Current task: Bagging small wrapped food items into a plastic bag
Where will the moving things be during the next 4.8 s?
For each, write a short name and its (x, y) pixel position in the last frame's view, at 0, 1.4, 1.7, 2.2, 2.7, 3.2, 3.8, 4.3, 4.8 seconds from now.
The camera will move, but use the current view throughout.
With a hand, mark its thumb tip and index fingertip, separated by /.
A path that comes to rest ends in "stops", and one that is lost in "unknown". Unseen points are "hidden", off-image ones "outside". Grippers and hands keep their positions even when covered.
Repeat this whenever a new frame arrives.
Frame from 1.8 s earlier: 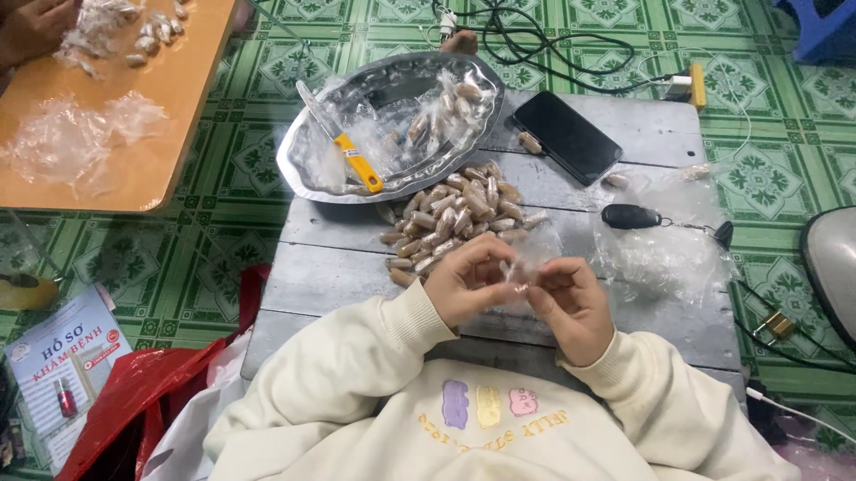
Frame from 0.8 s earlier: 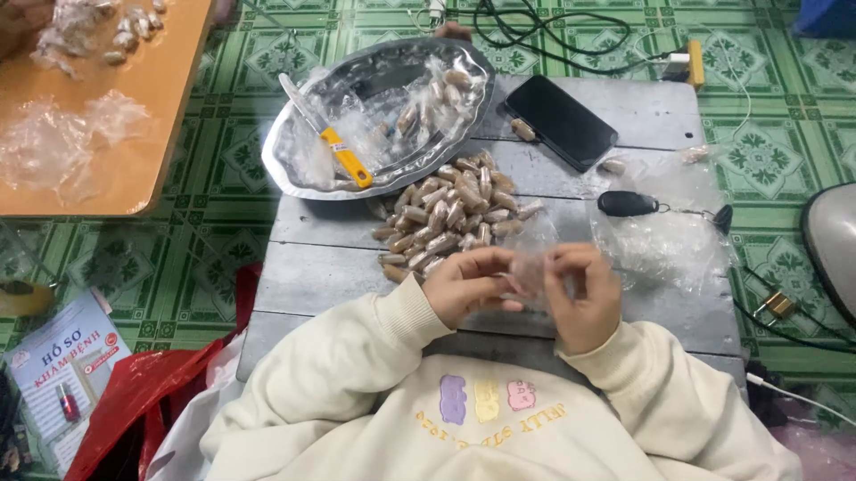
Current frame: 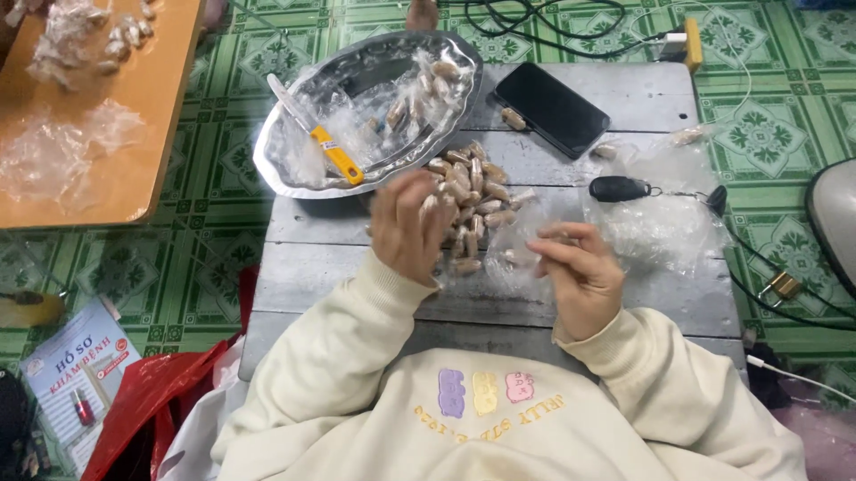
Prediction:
clear plastic wrapper: hidden hidden hidden hidden hidden (523, 229) (516, 240) (518, 246) (526, 239)
left hand: (455, 208)/(439, 185) (501, 243)/(502, 239) (531, 261)/(530, 259) (485, 214)/(488, 205) (403, 114)/(392, 109) (520, 254)/(523, 236) (510, 262)/(504, 249) (502, 254)/(501, 253) (461, 213)/(447, 185)
right hand: (542, 246)/(532, 245) (542, 259)/(541, 227) (543, 262)/(536, 227) (534, 262)/(524, 252) (530, 277)/(522, 278) (527, 239)/(527, 229) (528, 245)/(532, 244) (543, 236)/(543, 237) (574, 226)/(572, 228)

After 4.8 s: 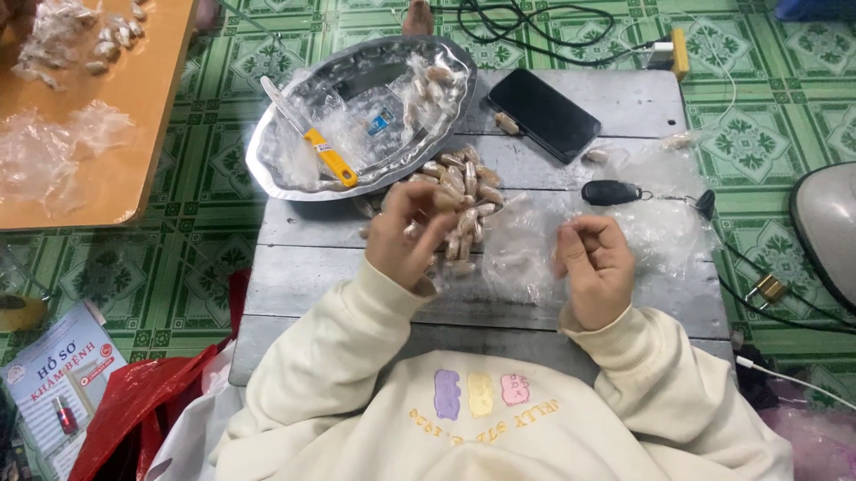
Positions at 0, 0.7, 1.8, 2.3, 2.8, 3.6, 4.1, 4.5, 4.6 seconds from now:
clear plastic wrapper: (522, 243) (523, 252) (546, 239) (522, 250) (524, 240) (517, 249) stops
clear plastic wrapper: hidden hidden hidden hidden hidden hidden hidden (419, 108) (425, 137)
left hand: (457, 217)/(444, 189) (494, 257)/(512, 244) (469, 240)/(473, 196) (504, 253)/(491, 251) (518, 261)/(510, 265) (377, 137)/(376, 115) (393, 100)/(391, 97) (428, 143)/(424, 141) (429, 153)/(427, 153)
right hand: (570, 230)/(568, 232) (544, 242)/(546, 235) (628, 212)/(620, 209) (549, 227)/(545, 223) (541, 231)/(543, 222) (524, 258)/(519, 246) (524, 265)/(517, 258) (518, 261)/(511, 259) (518, 261)/(511, 259)

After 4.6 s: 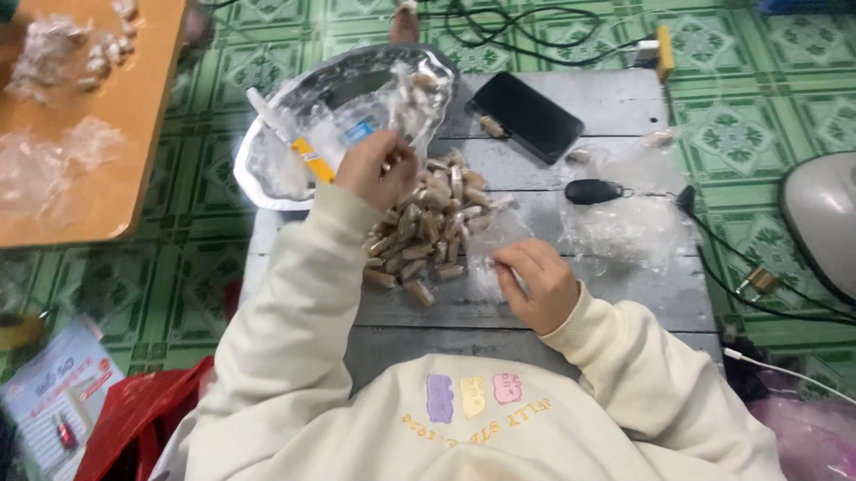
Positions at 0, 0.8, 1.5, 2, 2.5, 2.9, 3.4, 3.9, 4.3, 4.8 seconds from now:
clear plastic wrapper: (405, 140) (494, 243) (502, 274) (498, 275) (492, 240) (493, 235) (498, 232) (510, 244) stops
left hand: (409, 156)/(407, 156) (480, 236)/(477, 220) (496, 287)/(497, 283) (489, 275)/(493, 270) (472, 249)/(458, 233) (464, 239)/(477, 216) (467, 243)/(462, 196) (483, 245)/(487, 237) (490, 255)/(484, 254) (491, 243)/(497, 235)
right hand: (498, 258)/(491, 257) (499, 267)/(507, 238) (512, 260)/(515, 242) (509, 267)/(502, 254) (518, 247)/(527, 248) (515, 249)/(512, 221) (526, 254)/(534, 207) (545, 254)/(547, 204) (530, 256)/(515, 219) (528, 254)/(514, 221)

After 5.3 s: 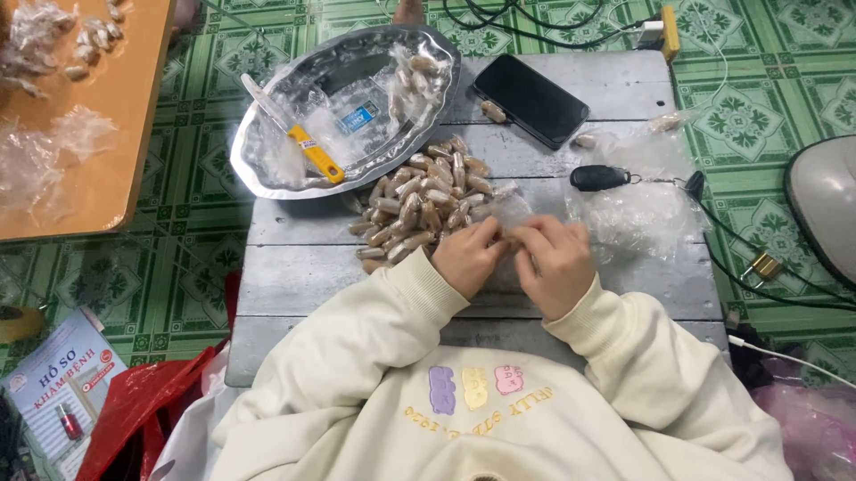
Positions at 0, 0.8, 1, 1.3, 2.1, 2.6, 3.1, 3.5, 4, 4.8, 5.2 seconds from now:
left hand: (508, 241)/(501, 244) (500, 274)/(502, 216) (488, 272)/(501, 218) (489, 234)/(488, 201) (389, 119)/(366, 82) (493, 242)/(500, 226) (511, 269)/(506, 253) (497, 247)/(497, 245) (501, 253)/(510, 239) (492, 246)/(490, 223) (472, 231)/(464, 211)
right hand: (525, 242)/(511, 230) (518, 274)/(515, 208) (520, 274)/(514, 210) (518, 275)/(510, 214) (507, 249)/(510, 240) (513, 249)/(524, 227) (511, 258)/(517, 243) (512, 253)/(504, 231) (512, 257)/(521, 237) (512, 247)/(509, 245) (516, 247)/(513, 243)

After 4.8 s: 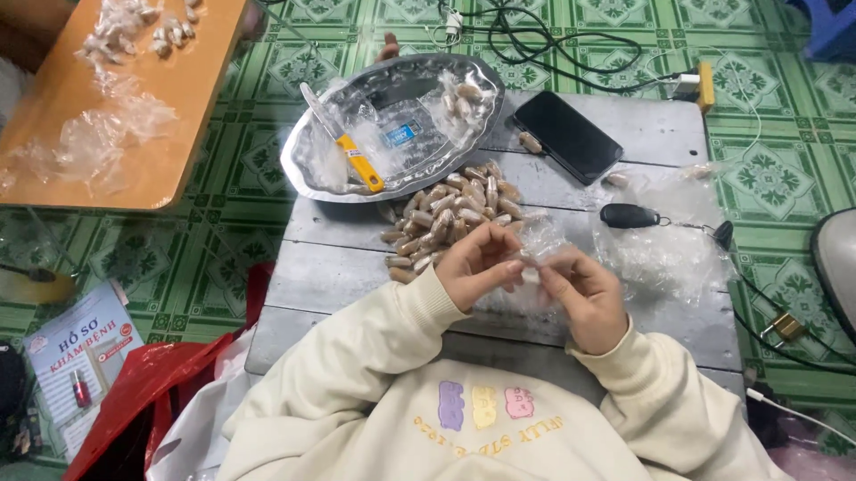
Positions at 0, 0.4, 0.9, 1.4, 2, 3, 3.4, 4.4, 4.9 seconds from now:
clear plastic wrapper: (535, 251) (526, 255) (532, 255) (536, 263) (552, 262) (531, 259) (543, 257) (549, 259) (549, 259)
left hand: (520, 267)/(520, 246) (504, 250)/(497, 231) (483, 227)/(489, 202) (508, 253)/(510, 258) (527, 289)/(544, 250) (490, 238)/(501, 235) (543, 266)/(541, 266) (479, 115)/(475, 79) (463, 118)/(477, 91)
right hand: (540, 270)/(537, 268) (543, 271)/(540, 266) (540, 274)/(549, 257) (565, 260)/(560, 258) (587, 247)/(581, 249) (565, 241)/(565, 239) (563, 242)/(561, 235) (546, 272)/(539, 255) (538, 292)/(525, 281)

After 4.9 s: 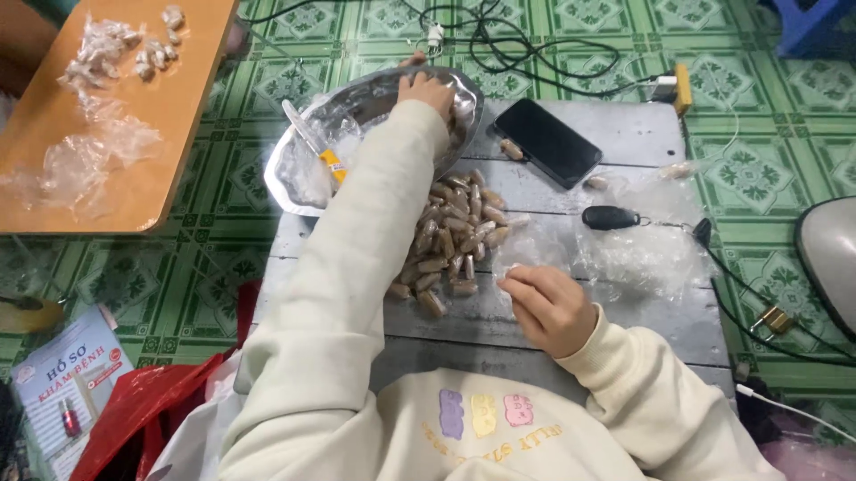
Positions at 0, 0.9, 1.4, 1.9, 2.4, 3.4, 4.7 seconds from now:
left hand: (441, 126)/(454, 99) (502, 280)/(510, 255) (502, 287)/(502, 262) (502, 288)/(494, 252) (490, 276)/(491, 260) (461, 235)/(453, 223) (513, 271)/(511, 271)
right hand: (516, 295)/(503, 284) (503, 284)/(516, 261) (508, 284)/(520, 266) (518, 285)/(533, 275) (534, 272)/(550, 269) (537, 267)/(542, 241) (544, 272)/(532, 236)

